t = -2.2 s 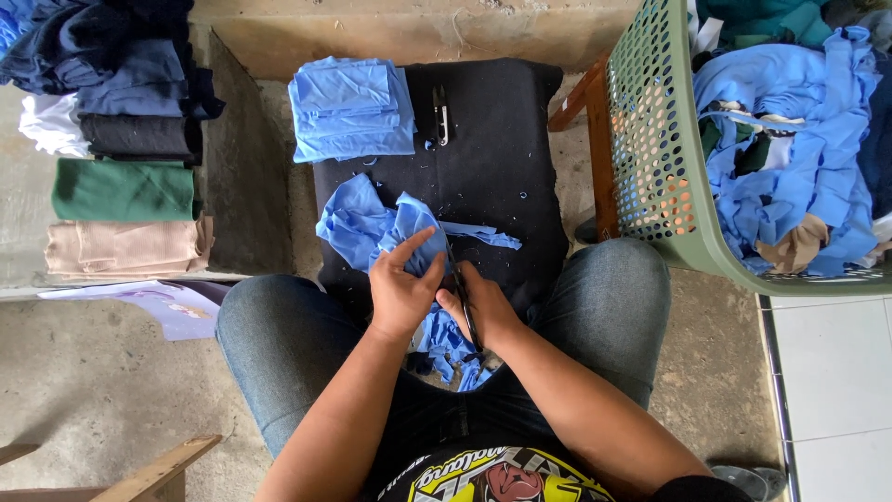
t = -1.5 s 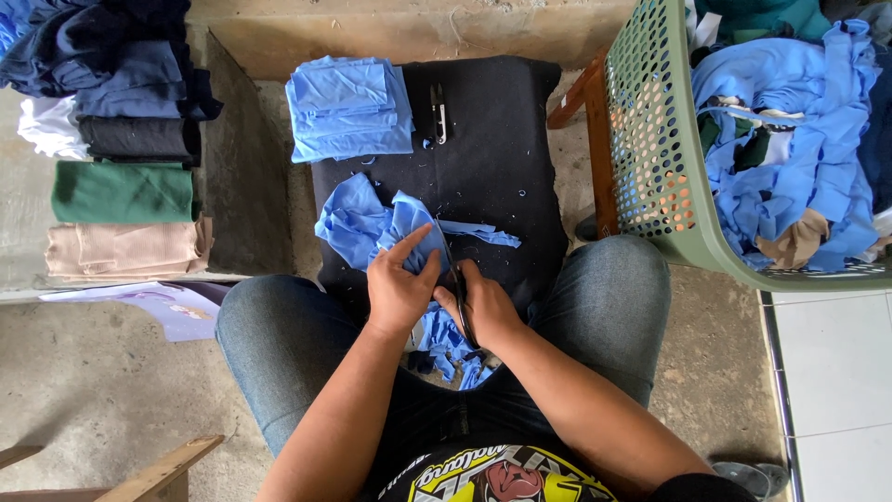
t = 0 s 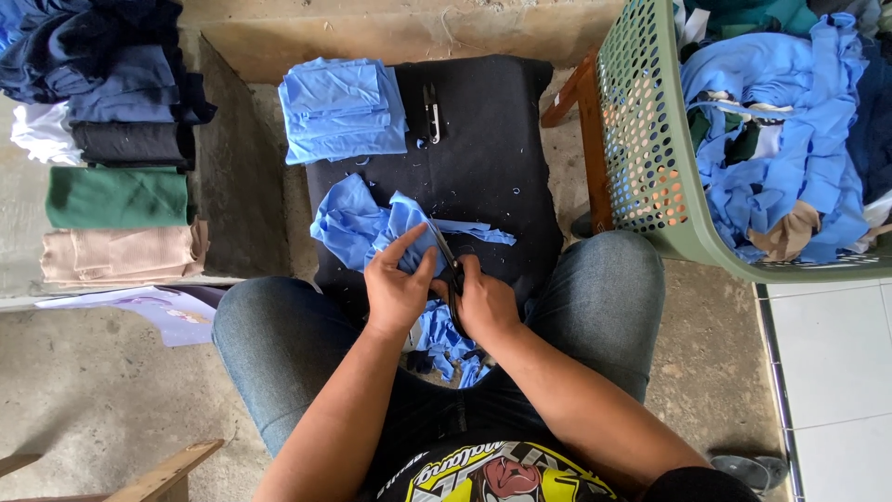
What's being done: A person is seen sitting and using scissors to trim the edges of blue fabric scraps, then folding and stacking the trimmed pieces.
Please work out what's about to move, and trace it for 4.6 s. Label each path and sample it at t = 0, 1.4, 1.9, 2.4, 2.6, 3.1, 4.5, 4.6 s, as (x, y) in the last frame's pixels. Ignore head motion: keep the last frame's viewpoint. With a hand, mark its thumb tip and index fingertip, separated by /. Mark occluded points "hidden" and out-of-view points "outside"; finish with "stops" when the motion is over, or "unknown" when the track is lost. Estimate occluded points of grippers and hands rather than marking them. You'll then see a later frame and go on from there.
large black-handled scissors: (450, 264) (453, 267) (450, 269) (496, 243) (508, 239) (508, 245) (498, 219) (500, 216)
light blue fabric scrap: (378, 230) (377, 230) (376, 231) (391, 234) (397, 237) (395, 238) (381, 236) (383, 240)
left hand: (431, 252)/(423, 225) (424, 254)/(412, 223) (427, 252)/(414, 219) (446, 260)/(445, 225) (455, 270)/(456, 239) (407, 241)/(398, 233) (409, 252)/(375, 226) (399, 250)/(387, 229)
right hand: (453, 288)/(459, 263) (449, 285)/(457, 270) (426, 286)/(456, 269) (455, 253)/(476, 237) (471, 250)/(490, 234) (471, 267)/(477, 239) (488, 248)/(511, 225) (494, 244)/(515, 217)

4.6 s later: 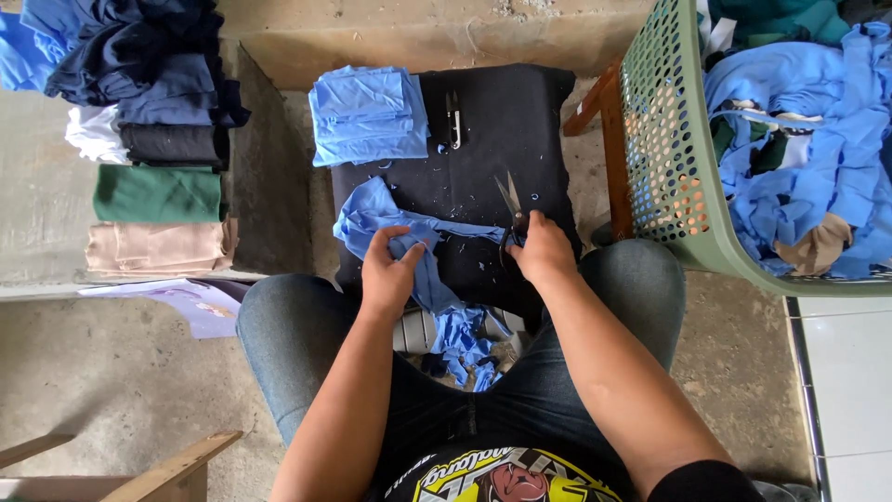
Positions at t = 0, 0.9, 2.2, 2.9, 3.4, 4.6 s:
light blue fabric scrap: (403, 240) (420, 246) (436, 236) (443, 237) (446, 238) (434, 237)
left hand: (417, 250)/(407, 230) (412, 265)/(404, 213) (409, 239)/(416, 222) (423, 257)/(425, 247) (409, 274)/(418, 257) (431, 259)/(442, 237)
right hand: (511, 248)/(533, 222) (464, 257)/(459, 249) (495, 257)/(486, 215) (508, 263)/(500, 201) (519, 253)/(519, 186) (486, 241)/(479, 213)

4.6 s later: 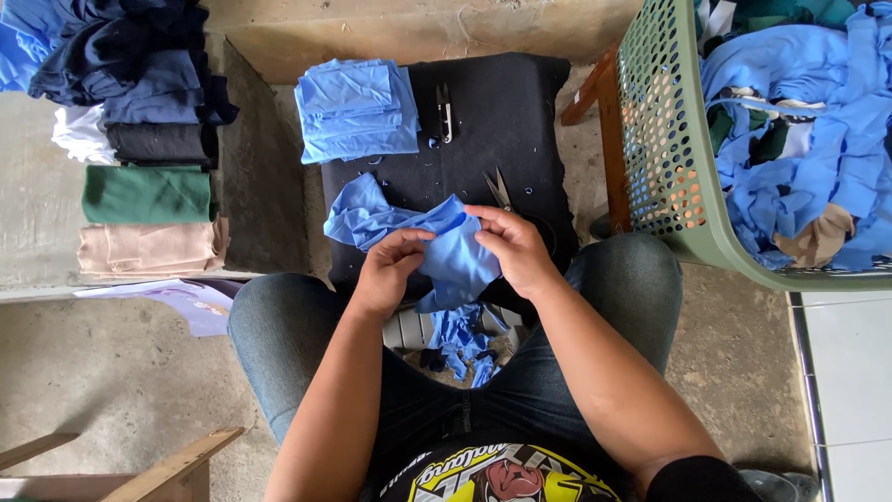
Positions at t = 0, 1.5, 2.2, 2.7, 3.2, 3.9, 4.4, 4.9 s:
large black-handled scissors: (507, 209) (506, 213) (500, 221) (479, 294) (467, 290) (460, 295) stops
light blue fabric scrap: (422, 234) (417, 238) (405, 252) (390, 254) stops
left hand: (421, 257)/(431, 234) (443, 269)/(436, 232) (379, 266)/(416, 222) (354, 262)/(403, 228) (356, 256)/(405, 227) (358, 252)/(421, 227) stops
right hand: (476, 237)/(468, 209) (511, 244)/(523, 222) (487, 245)/(516, 209) (529, 345)/(482, 269) (508, 347)/(472, 272) (494, 352)/(460, 284) (490, 352)/(456, 284) (486, 349)/(455, 289)

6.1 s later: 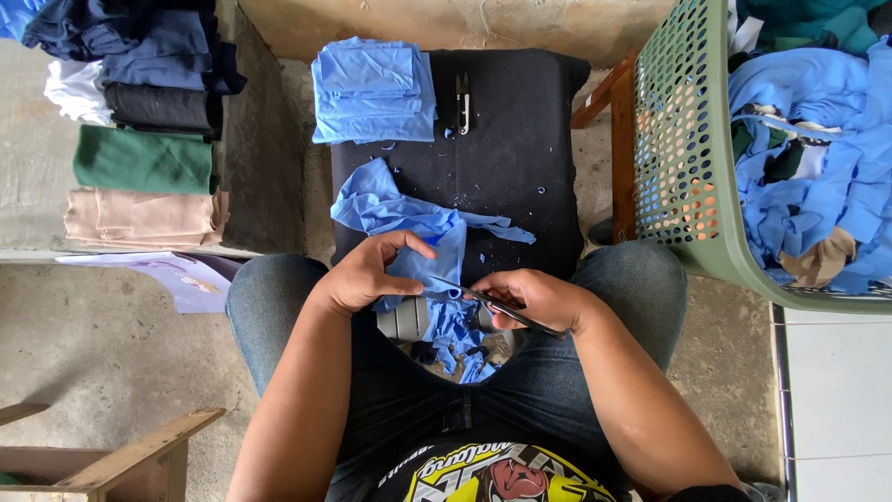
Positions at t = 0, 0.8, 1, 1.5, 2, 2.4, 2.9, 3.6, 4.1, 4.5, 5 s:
left hand: (423, 291)/(434, 253) (426, 288)/(438, 253) (424, 288)/(438, 253) (411, 275)/(431, 249) (402, 266)/(429, 249) (383, 244)/(430, 243) (381, 246)/(429, 246) (386, 249)/(437, 244) (396, 252)/(451, 245) (413, 280)/(454, 242) (433, 288)/(450, 249)
right hand: (484, 326)/(472, 299) (480, 326)/(470, 296) (480, 325)/(470, 298) (477, 327)/(472, 301) (479, 333)/(476, 303) (482, 336)/(475, 302) (484, 339)/(477, 303) (488, 350)/(472, 307) (483, 346)/(469, 303) (485, 342)/(469, 301) (486, 339)/(471, 304)

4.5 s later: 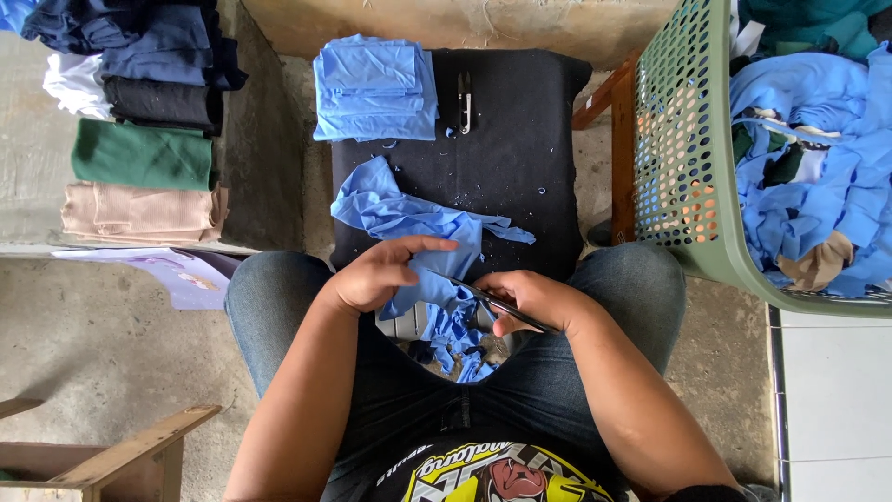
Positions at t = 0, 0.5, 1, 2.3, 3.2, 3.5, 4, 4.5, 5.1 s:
left hand: (413, 279)/(454, 242) (433, 287)/(450, 248) (443, 291)/(459, 254) (447, 287)/(458, 257) (451, 291)/(460, 262) stops
right hand: (485, 342)/(468, 301) (485, 339)/(471, 303) (480, 342)/(464, 302) (480, 339)/(459, 297) (477, 339)/(470, 307) (478, 339)/(469, 307) (474, 340)/(470, 304) (471, 338)/(471, 310) (474, 335)/(467, 319)

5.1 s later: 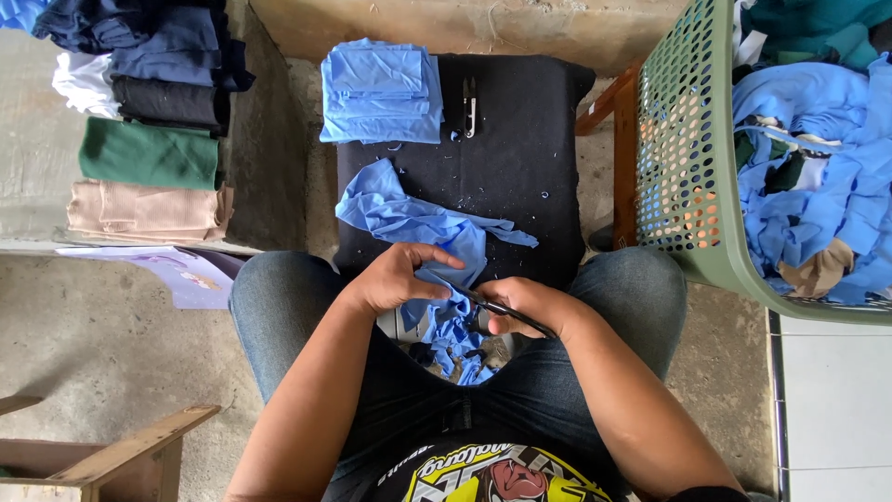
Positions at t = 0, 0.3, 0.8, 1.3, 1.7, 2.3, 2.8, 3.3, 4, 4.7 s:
large black-handled scissors: (484, 303) (486, 303) (487, 303) (487, 299) (485, 299) (482, 299) (482, 300) (483, 298) (483, 299) (487, 280)
right hand: (478, 335)/(471, 319) (483, 336)/(476, 319) (481, 335)/(478, 321) (482, 332)/(477, 315) (481, 336)/(475, 310) (477, 333)/(473, 307) (475, 336)/(470, 307) (473, 332)/(470, 304) (471, 330)/(471, 300) (476, 309)/(479, 288)

